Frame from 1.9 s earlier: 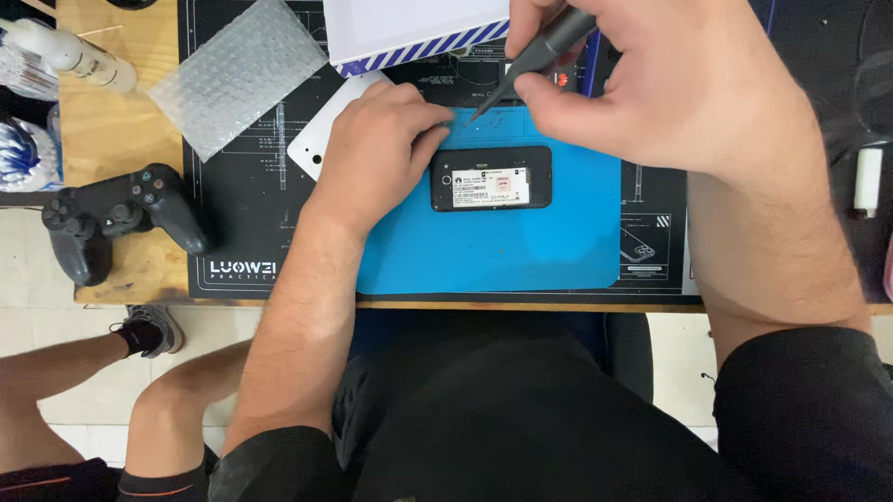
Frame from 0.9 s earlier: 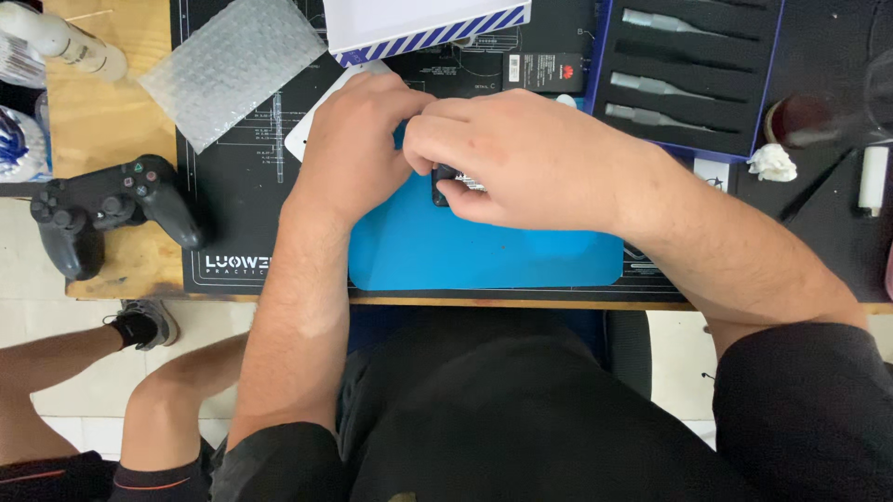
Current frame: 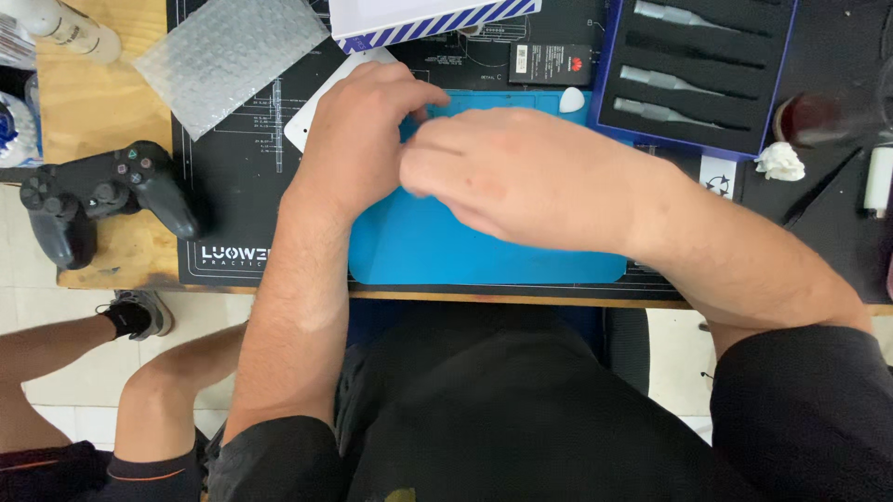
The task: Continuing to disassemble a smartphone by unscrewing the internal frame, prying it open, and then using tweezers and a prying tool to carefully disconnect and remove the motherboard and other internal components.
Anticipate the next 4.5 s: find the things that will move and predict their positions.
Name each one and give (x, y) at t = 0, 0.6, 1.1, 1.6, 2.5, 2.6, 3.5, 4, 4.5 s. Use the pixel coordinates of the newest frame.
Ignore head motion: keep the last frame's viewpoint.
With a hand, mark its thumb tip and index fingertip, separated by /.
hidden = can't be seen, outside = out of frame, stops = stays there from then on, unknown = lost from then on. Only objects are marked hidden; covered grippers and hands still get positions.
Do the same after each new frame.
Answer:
gray precision screwdriver: hidden hidden hidden hidden hidden hidden (560, 38) (572, 91) (594, 149)
left hand: (411, 148)/(444, 110) (419, 142)/(446, 115) (422, 133)/(447, 111) (411, 173)/(426, 161) (423, 187)/(429, 176) (427, 196)/(435, 176) (443, 92)/(455, 85) (489, 196)/(479, 128) (480, 214)/(486, 130)
right hand: (448, 193)/(445, 195) (439, 177)/(451, 179) (416, 182)/(455, 164) (429, 190)/(449, 146) (465, 177)/(440, 173) (472, 176)/(440, 168) (548, 59)/(553, 30) (567, 109)/(561, 93) (589, 159)/(596, 154)

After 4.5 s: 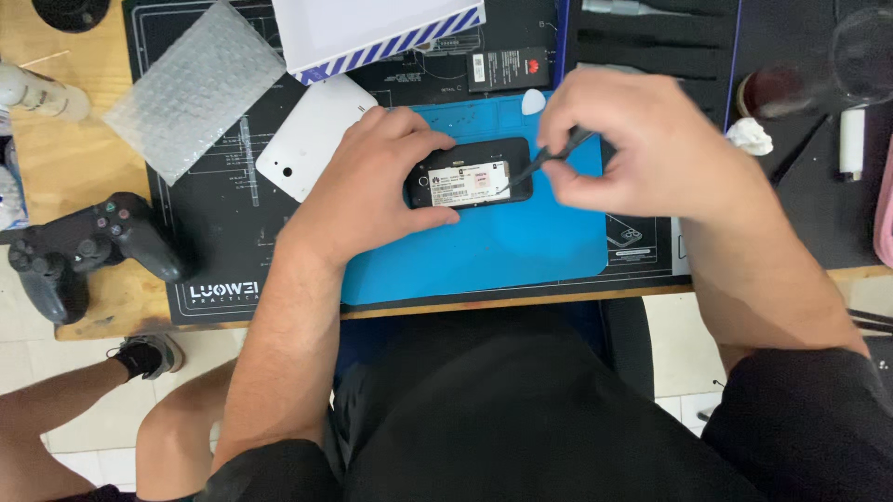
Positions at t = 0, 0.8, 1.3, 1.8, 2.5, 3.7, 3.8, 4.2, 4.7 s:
gray precision screwdriver: (555, 151) hidden hidden hidden hidden (557, 87) (558, 86) (575, 90) (587, 106)
black smartphone body with white label: (470, 176) (454, 179) (448, 181) (442, 181) (455, 178) (471, 175) stops
left hand: (457, 224)/(453, 142) (457, 224)/(453, 143) (457, 224)/(453, 143) (454, 222)/(454, 144) (456, 221)/(454, 143) (446, 104)/(448, 114) (444, 105)/(451, 103) (464, 196)/(450, 131) (465, 219)/(460, 143)
right hand: (552, 160)/(557, 156) (492, 189)/(511, 199) (471, 212)/(503, 182) (496, 186)/(470, 183) (459, 209)/(505, 168) (562, 93)/(584, 83) (561, 93)/(586, 83) (556, 97)/(577, 77) (578, 114)/(584, 97)

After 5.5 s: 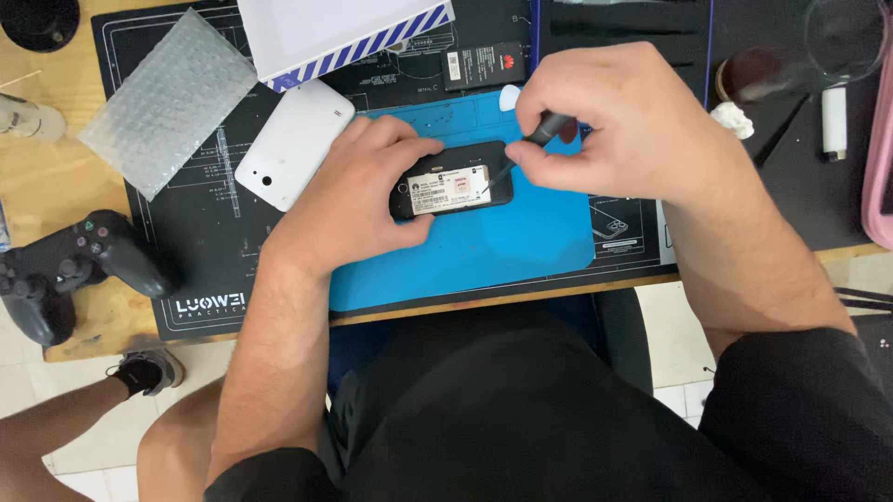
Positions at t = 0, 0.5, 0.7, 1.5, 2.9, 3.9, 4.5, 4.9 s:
gray precision screwdriver: (537, 139) (561, 110) (561, 104) (577, 98) (512, 94) (459, 116) (497, 137) (531, 157)
black smartphone body with white label: (452, 181) (457, 181) (465, 178) (468, 165) (457, 193) (424, 175) (420, 168) (441, 144)
left hand: (430, 220)/(441, 145) (428, 217)/(452, 136) (437, 213)/(450, 113) (445, 207)/(419, 96) (437, 206)/(431, 192) (417, 194)/(385, 204) (410, 180)/(388, 204) (429, 167)/(420, 156)
right hand: (515, 145)/(539, 136) (531, 108)/(562, 101) (529, 96)/(567, 95) (556, 76)/(599, 83) (525, 106)/(524, 93) (485, 170)/(483, 133) (524, 161)/(514, 135) (481, 145)/(484, 122)

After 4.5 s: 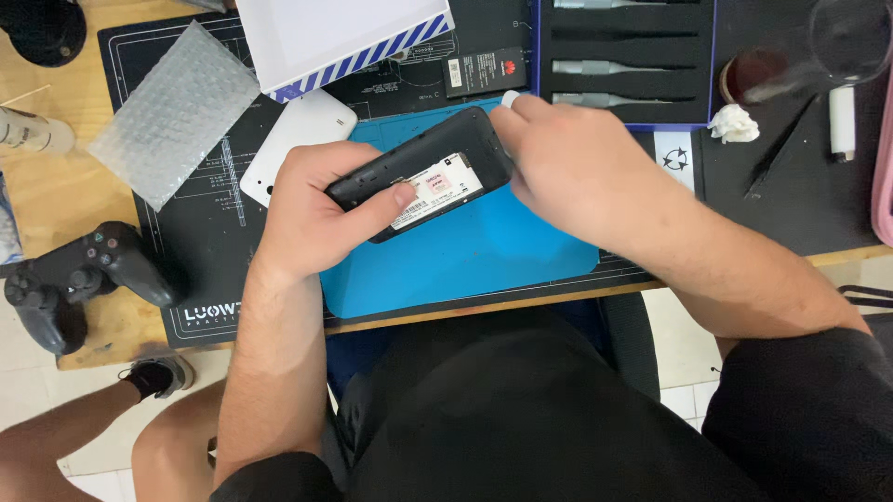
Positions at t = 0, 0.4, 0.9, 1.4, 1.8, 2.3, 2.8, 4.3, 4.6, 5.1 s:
gray precision screwdriver: (489, 139) (517, 157) stops
black smartphone body with white label: (421, 174) (441, 150) (438, 183) (435, 179) (433, 177) (434, 174) (433, 170) (444, 191) (431, 207) (436, 209)
left hand: (411, 188)/(389, 211) (430, 174)/(421, 162) (432, 182)/(453, 157) (433, 183)/(451, 143) (431, 181)/(454, 135) (431, 180)/(454, 134) (431, 175)/(452, 131) (452, 173)/(464, 142) (465, 197)/(465, 146) (461, 193)/(463, 160)
right hand: (526, 165)/(515, 140) (481, 153)/(484, 130) (467, 176)/(472, 159) (461, 155)/(469, 164) (441, 172)/(465, 151) (442, 151)/(470, 141) (442, 155)/(465, 139) (445, 196)/(484, 157) (438, 230)/(462, 175) (440, 235)/(462, 184)

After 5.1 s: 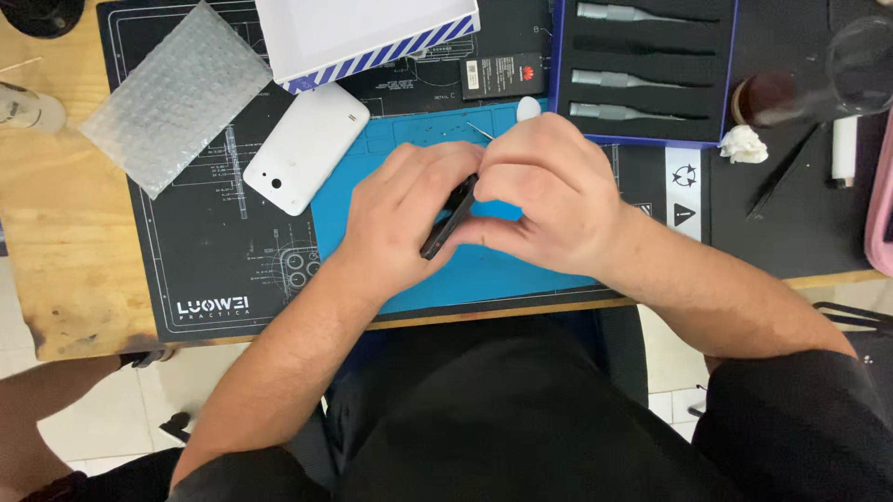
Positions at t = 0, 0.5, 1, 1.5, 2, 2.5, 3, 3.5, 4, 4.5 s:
black smartphone body with white label: (451, 215) (459, 218) (461, 220) (462, 214) (452, 187) (449, 186) (447, 183) (445, 170) (449, 175) (405, 158)
left hand: (477, 199)/(480, 166) (480, 193)/(483, 177) (488, 220)/(486, 185) (485, 220)/(493, 181) (479, 187)/(490, 168) (477, 187)/(485, 167) (479, 181)/(486, 157) (476, 172)/(484, 140) (478, 178)/(475, 152) (398, 132)/(391, 109)
right hand: (453, 241)/(479, 190) (460, 238)/(496, 190) (465, 238)/(503, 195) (461, 234)/(504, 193) (446, 203)/(489, 168) (436, 208)/(476, 163) (449, 186)/(474, 157) (451, 172)/(485, 147) (455, 183)/(490, 156) (543, 75)/(558, 89)

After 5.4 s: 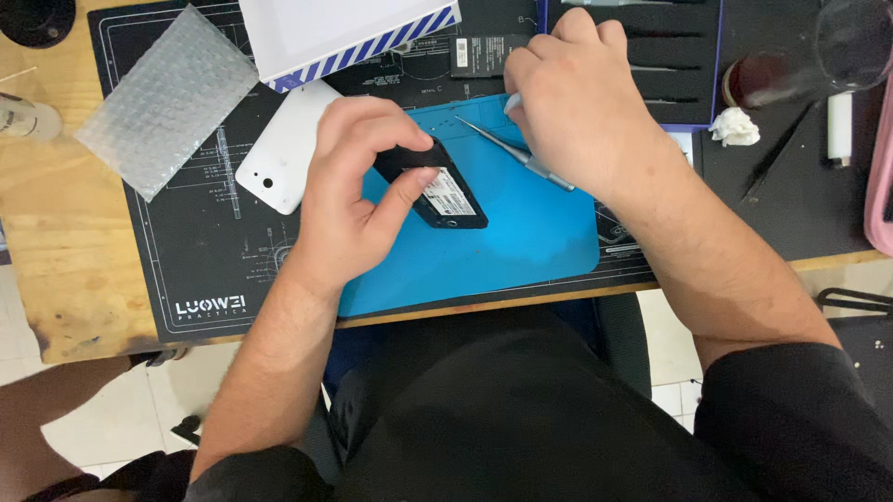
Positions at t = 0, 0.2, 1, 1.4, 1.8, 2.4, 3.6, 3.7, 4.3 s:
white plastic prying pick: (512, 103) (500, 96) (431, 158) (439, 153) (434, 155) (437, 144) (451, 165) stops
left hand: (428, 162)/(423, 144) (413, 159)/(400, 147) (407, 166)/(391, 152) (415, 160)/(423, 143) (410, 157)/(411, 151) (415, 153)/(413, 133) (415, 156)/(414, 134) (414, 157)/(413, 135) (414, 154)/(414, 126)
right hand: (519, 111)/(524, 92) (504, 93)/(519, 91) (437, 151)/(437, 154) (444, 149)/(446, 152) (441, 152)/(441, 157) (440, 141)/(443, 139) (452, 165)/(459, 169) (452, 165)/(457, 168) (458, 161)/(452, 160)

